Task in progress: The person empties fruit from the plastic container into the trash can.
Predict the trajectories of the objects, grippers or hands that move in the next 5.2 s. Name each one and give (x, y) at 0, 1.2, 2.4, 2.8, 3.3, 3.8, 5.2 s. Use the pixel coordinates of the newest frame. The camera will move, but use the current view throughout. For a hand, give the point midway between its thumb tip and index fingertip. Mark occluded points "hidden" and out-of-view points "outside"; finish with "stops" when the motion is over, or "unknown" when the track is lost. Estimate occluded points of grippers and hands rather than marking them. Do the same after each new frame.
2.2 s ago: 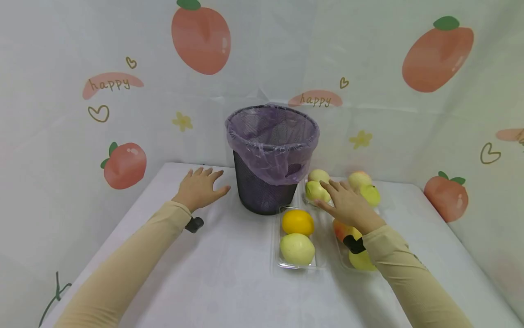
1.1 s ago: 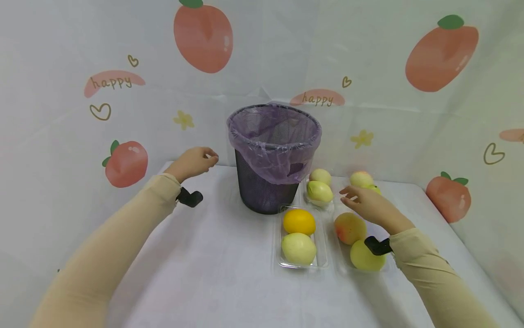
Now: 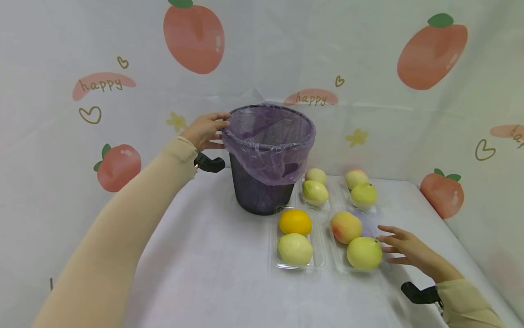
clear plastic container: (356, 243) (356, 243) (360, 239) (368, 226) (366, 193) (360, 151) (325, 94)
red-yellow peach: (346, 227) (346, 227) (351, 223) (357, 210) (356, 177) (350, 132) (325, 79)
large yellow-green apple: (364, 253) (364, 254) (365, 247) (373, 234) (373, 200) (363, 151) (317, 103)
right hand: (380, 235) (370, 239) (381, 228) (389, 217) (392, 185) (385, 133) (342, 68)

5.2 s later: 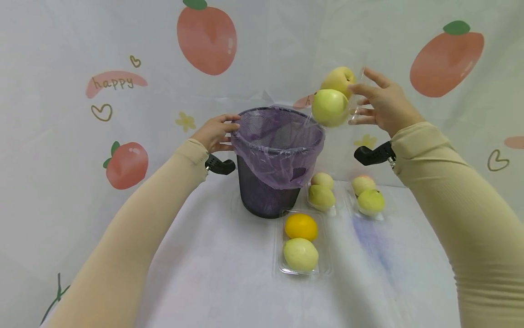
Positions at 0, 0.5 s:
right hand: (355, 73) (344, 70)

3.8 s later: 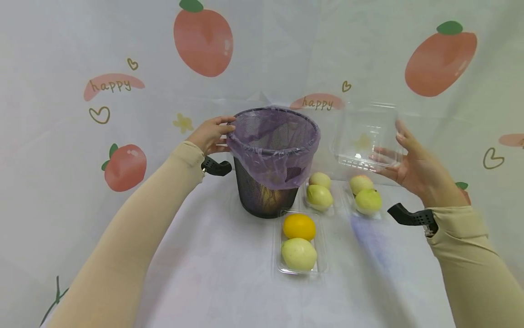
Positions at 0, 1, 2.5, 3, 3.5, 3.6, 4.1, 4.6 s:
clear plastic container: (367, 137) (372, 232) (365, 250) stops
right hand: (396, 126) (387, 224) (389, 245) (389, 244) (399, 233) (403, 226) (372, 213) (334, 231)

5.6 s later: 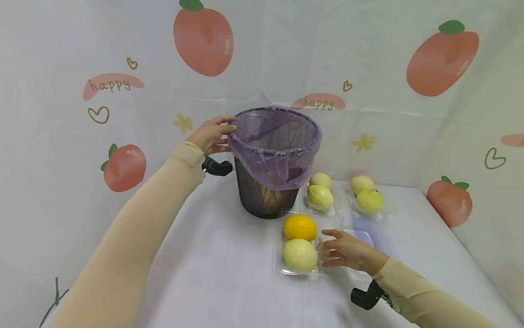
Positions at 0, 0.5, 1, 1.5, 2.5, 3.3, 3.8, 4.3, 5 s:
clear plastic container: (300, 245) (301, 245) (300, 246) (301, 247) (302, 249) (320, 232) (334, 217) (346, 202) (359, 165)
orange-yellow lemon: (300, 228) (300, 228) (299, 228) (298, 228) (300, 231) (319, 212) (332, 197) (345, 182) (360, 146)
pale yellow round fruit: (300, 255) (300, 255) (298, 256) (298, 257) (299, 258) (318, 239) (332, 226) (344, 209) (353, 169)
right hand: (320, 241) (317, 244) (319, 240) (318, 238) (322, 235) (347, 220) (362, 207) (375, 192) (389, 155)

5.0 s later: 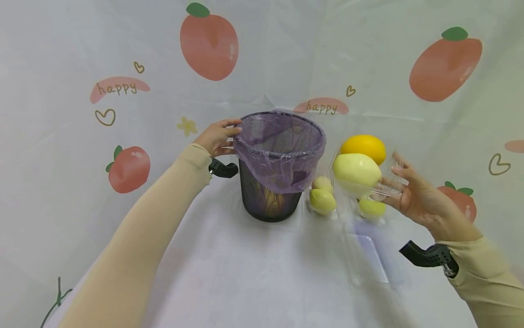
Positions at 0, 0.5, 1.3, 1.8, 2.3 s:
clear plastic container: (363, 169) (360, 135) (343, 106) (333, 101) (328, 100)
orange-yellow lemon: (363, 150) (363, 118) (348, 92) (337, 86) (330, 86)
pale yellow round fruit: (357, 173) (353, 138) (331, 116) (323, 113) (317, 117)
right hand: (393, 159) (392, 123) (368, 88) (353, 81) (341, 81)

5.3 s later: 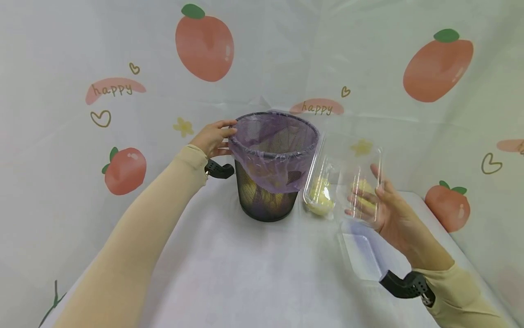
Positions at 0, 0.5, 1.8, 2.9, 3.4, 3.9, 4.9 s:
clear plastic container: (344, 179) (320, 231) (290, 257) (292, 252) stops
right hand: (372, 176) (344, 222) (312, 239) (312, 243) (309, 244) (308, 244) (332, 223)

